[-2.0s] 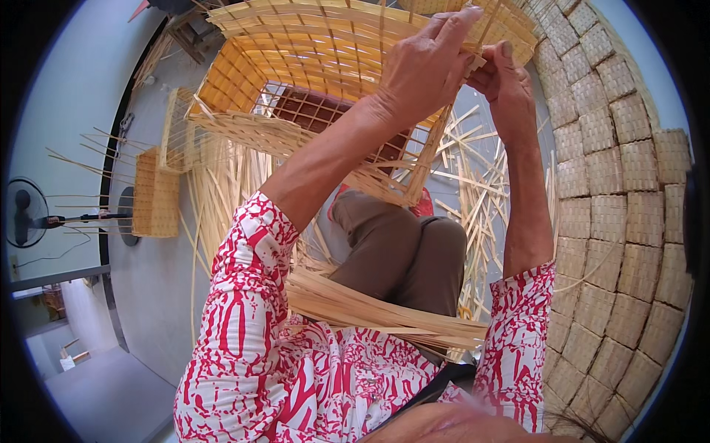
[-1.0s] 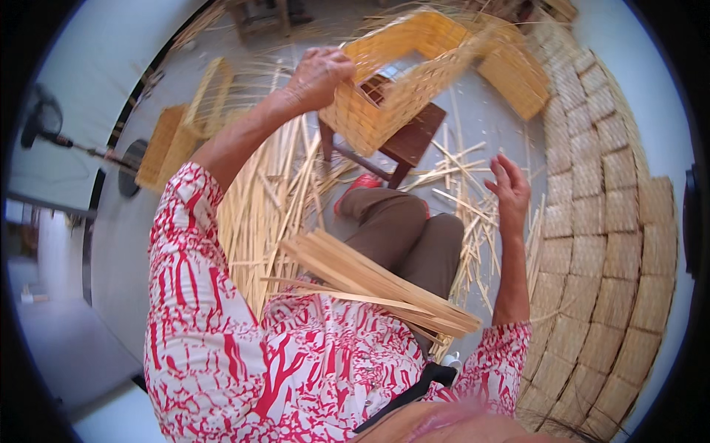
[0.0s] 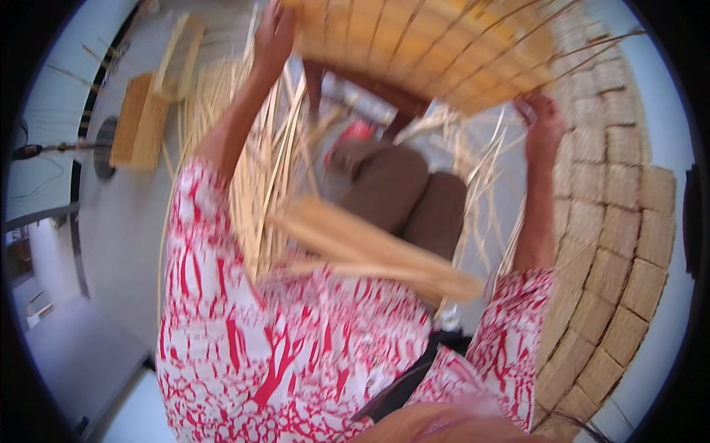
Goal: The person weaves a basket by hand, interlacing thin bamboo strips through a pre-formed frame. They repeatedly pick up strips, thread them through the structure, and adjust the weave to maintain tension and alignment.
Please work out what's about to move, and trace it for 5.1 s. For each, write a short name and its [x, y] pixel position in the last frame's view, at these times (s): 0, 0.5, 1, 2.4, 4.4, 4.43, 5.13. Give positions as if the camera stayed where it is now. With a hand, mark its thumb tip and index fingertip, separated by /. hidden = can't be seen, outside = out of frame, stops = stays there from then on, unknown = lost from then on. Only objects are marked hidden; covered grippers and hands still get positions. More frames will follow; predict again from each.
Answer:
unfinished woven bamboo basket: [422, 47] hidden hidden hidden outside stops
few flat bamboo strips: hidden hidden [380, 205] [386, 180] [446, 80] stops
left hand: [291, 10]/outside [309, 163]/[315, 149] [302, 179]/[303, 172] [319, 144]/[316, 139] [417, 42]/[432, 32] [418, 43]/[431, 33] [398, 36]/[412, 32]
right hand: [542, 95]/[535, 88] [465, 212]/[459, 208] [449, 234]/[450, 232] [455, 226]/[451, 219] [501, 182]/[487, 176] [501, 183]/[487, 177] [506, 192]/[493, 183]

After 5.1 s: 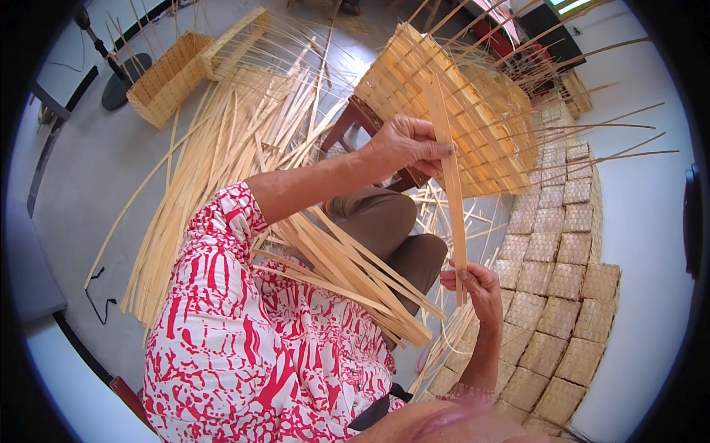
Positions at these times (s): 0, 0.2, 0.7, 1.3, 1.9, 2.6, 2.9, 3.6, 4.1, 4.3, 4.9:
unfinished woven bamboo basket: [453, 111] [453, 111] [453, 111] [453, 111] [456, 123] [449, 125] [447, 129] [450, 119] [455, 122] stops
few flat bamboo strips: [453, 186] [452, 184] [454, 178] [581, 264] [575, 185] [562, 185] [564, 185] [573, 175] [564, 179] [584, 192] [630, 241]
left hand: [448, 147]/[453, 148] [448, 143]/[454, 142] [452, 142]/[456, 142] outside [513, 36]/[495, 30] [537, 102]/[527, 91] [532, 92]/[523, 88] [534, 132]/[543, 126] [562, 145]/[560, 149] [550, 146]/[551, 148] [512, 161]/[531, 180]
right hand: [462, 270]/[452, 263] [464, 269]/[454, 261] [461, 266]/[452, 260] [535, 265]/[538, 255] [533, 194]/[533, 186] [525, 188]/[525, 181] [524, 189]/[521, 183] [519, 186]/[515, 180] [521, 186]/[519, 178] [543, 194]/[543, 182] [564, 210]/[570, 198]

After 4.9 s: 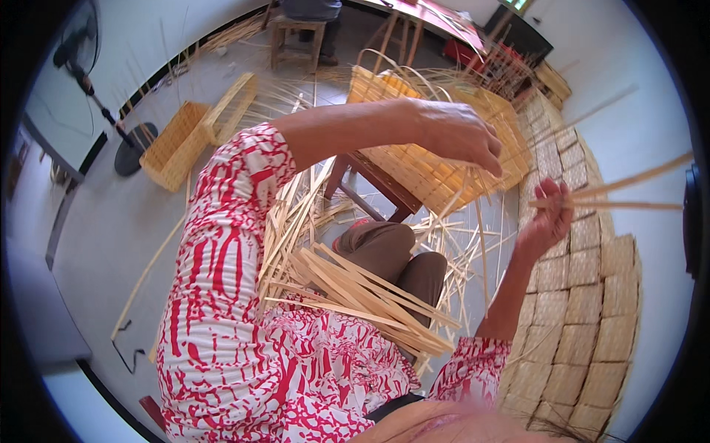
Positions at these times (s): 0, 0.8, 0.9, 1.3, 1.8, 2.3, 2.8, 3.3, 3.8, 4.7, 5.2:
unfinished woven bamboo basket: [422, 144] [400, 121] [399, 121] [396, 122] [391, 121] [385, 122] [414, 120] [431, 135] [438, 139] [423, 133] [421, 132]
few flat bamboo strips: [614, 193] hidden hidden hidden hidden [430, 84] [443, 98] [454, 112] [458, 120] hidden hidden
left hand: [475, 162]/[499, 174] [475, 181]/[486, 182] [474, 180]/[486, 182] [480, 184]/[490, 185] [478, 188]/[488, 188] [476, 187]/[485, 186] [495, 169]/[520, 166] outside [427, 82]/[437, 77] [414, 96]/[419, 90] [442, 120]/[449, 114]
right hand: [547, 190]/[549, 177] [495, 149]/[498, 155] [495, 150]/[499, 155] [503, 151]/[504, 153] [502, 156]/[505, 157] [515, 154]/[508, 149] [495, 155]/[499, 154] [543, 173]/[541, 159] [523, 170]/[521, 165] [515, 176]/[512, 170] [540, 194]/[535, 189]

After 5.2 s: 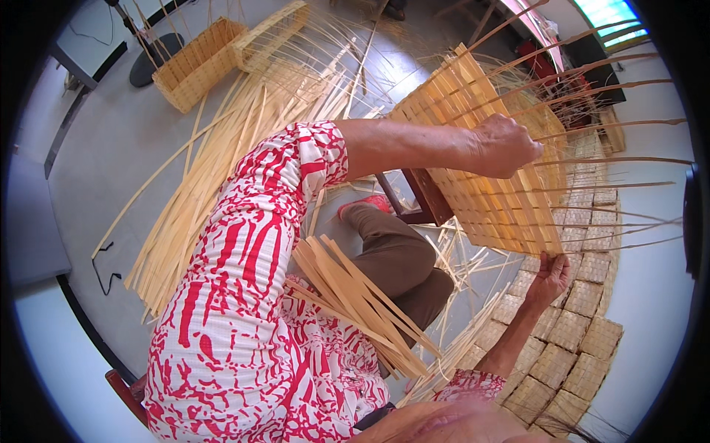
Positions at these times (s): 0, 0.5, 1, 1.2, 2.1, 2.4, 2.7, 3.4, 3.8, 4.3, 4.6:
unfinished woven bamboo basket: [483, 155] [478, 159] [488, 170] [482, 202] stops
few flat bamboo strips: hidden hidden hidden hidden [402, 280] [398, 284] [399, 285] [442, 250] [456, 249] [455, 265] [461, 243]
left hand: [511, 156]/[519, 153] [503, 153]/[515, 150] [497, 145]/[510, 138] [429, 201]/[432, 196] [374, 240]/[378, 237] [377, 244]/[371, 241] [377, 242]/[367, 240] [424, 180]/[434, 177] [461, 215]/[465, 216] [443, 157]/[442, 160] [463, 191]/[468, 192]
right hand: [562, 259]/[559, 252] [561, 258]/[557, 252] [556, 253]/[559, 243] [515, 290]/[515, 281] [434, 327]/[433, 327] [428, 329]/[426, 330] [427, 330]/[425, 331] [449, 324]/[447, 322] [451, 324]/[449, 321] [460, 316]/[449, 318] [448, 330]/[443, 326]

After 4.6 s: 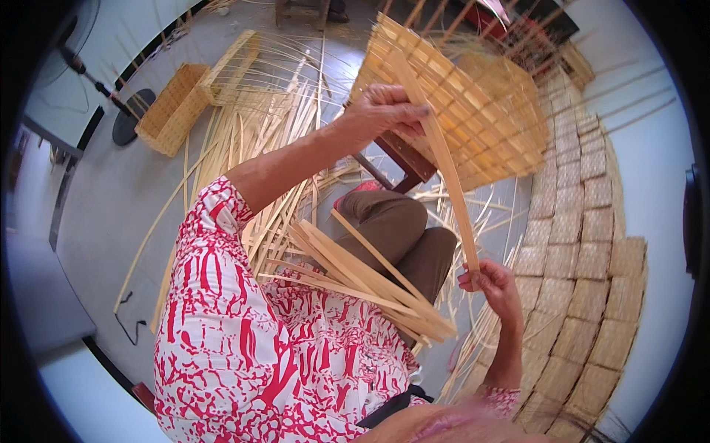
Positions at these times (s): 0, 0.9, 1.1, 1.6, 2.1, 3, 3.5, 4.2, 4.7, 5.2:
unfinished woven bamboo basket: [449, 105] [450, 106] [449, 107] [450, 108] [454, 110] [430, 94] [444, 93] [465, 106] [458, 105] [458, 107]
few flat bamboo strips: [446, 164] [580, 167] [589, 160] [588, 166] [592, 162] [496, 42] [461, 44] [494, 88] [482, 83] [484, 87]
left hand: [418, 106]/[427, 107] outside [477, 14]/outside [518, 52]/[525, 43] [554, 114]/[563, 111] [514, 151]/[524, 149] [553, 109]/[561, 78] [462, 39]/[472, 36] [450, 42]/[455, 40] [463, 39]/[466, 36]
right hand: [474, 269]/[467, 267] [550, 169]/[548, 163] [548, 167]/[547, 161] [539, 167]/[539, 162] [539, 169]/[537, 165] [548, 147]/[544, 141] [544, 141]/[542, 137] [563, 163]/[562, 155] [560, 162]/[556, 159] [560, 161]/[554, 157]

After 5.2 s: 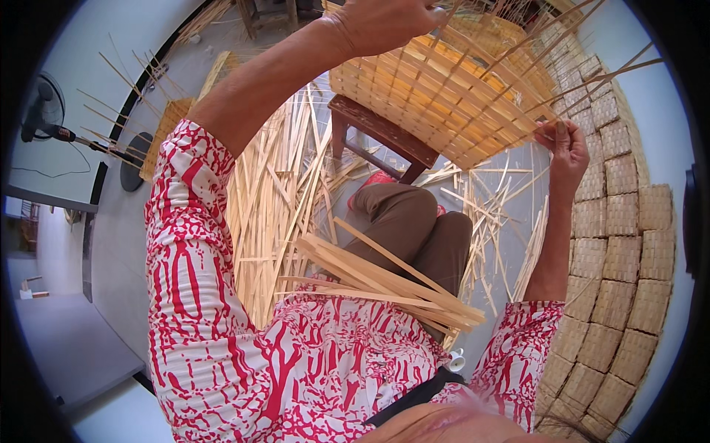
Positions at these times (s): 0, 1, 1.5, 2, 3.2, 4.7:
unfinished woven bamboo basket: [438, 89] [450, 97] [441, 98] [428, 72] [412, 69] [433, 88]
few flat bamboo strips: [460, 61] [478, 72] [473, 77] hidden hidden hidden
left hand: [422, 17]/[424, 12] [425, 29]/[429, 27] [412, 32]/[425, 31] [421, 28]/[434, 18] outside outside/[324, 2]
right hand: [561, 124]/[554, 120] [570, 137]/[564, 121] [556, 134]/[549, 130] [569, 141]/[565, 134] [574, 139]/[570, 135] [575, 143]/[571, 137]

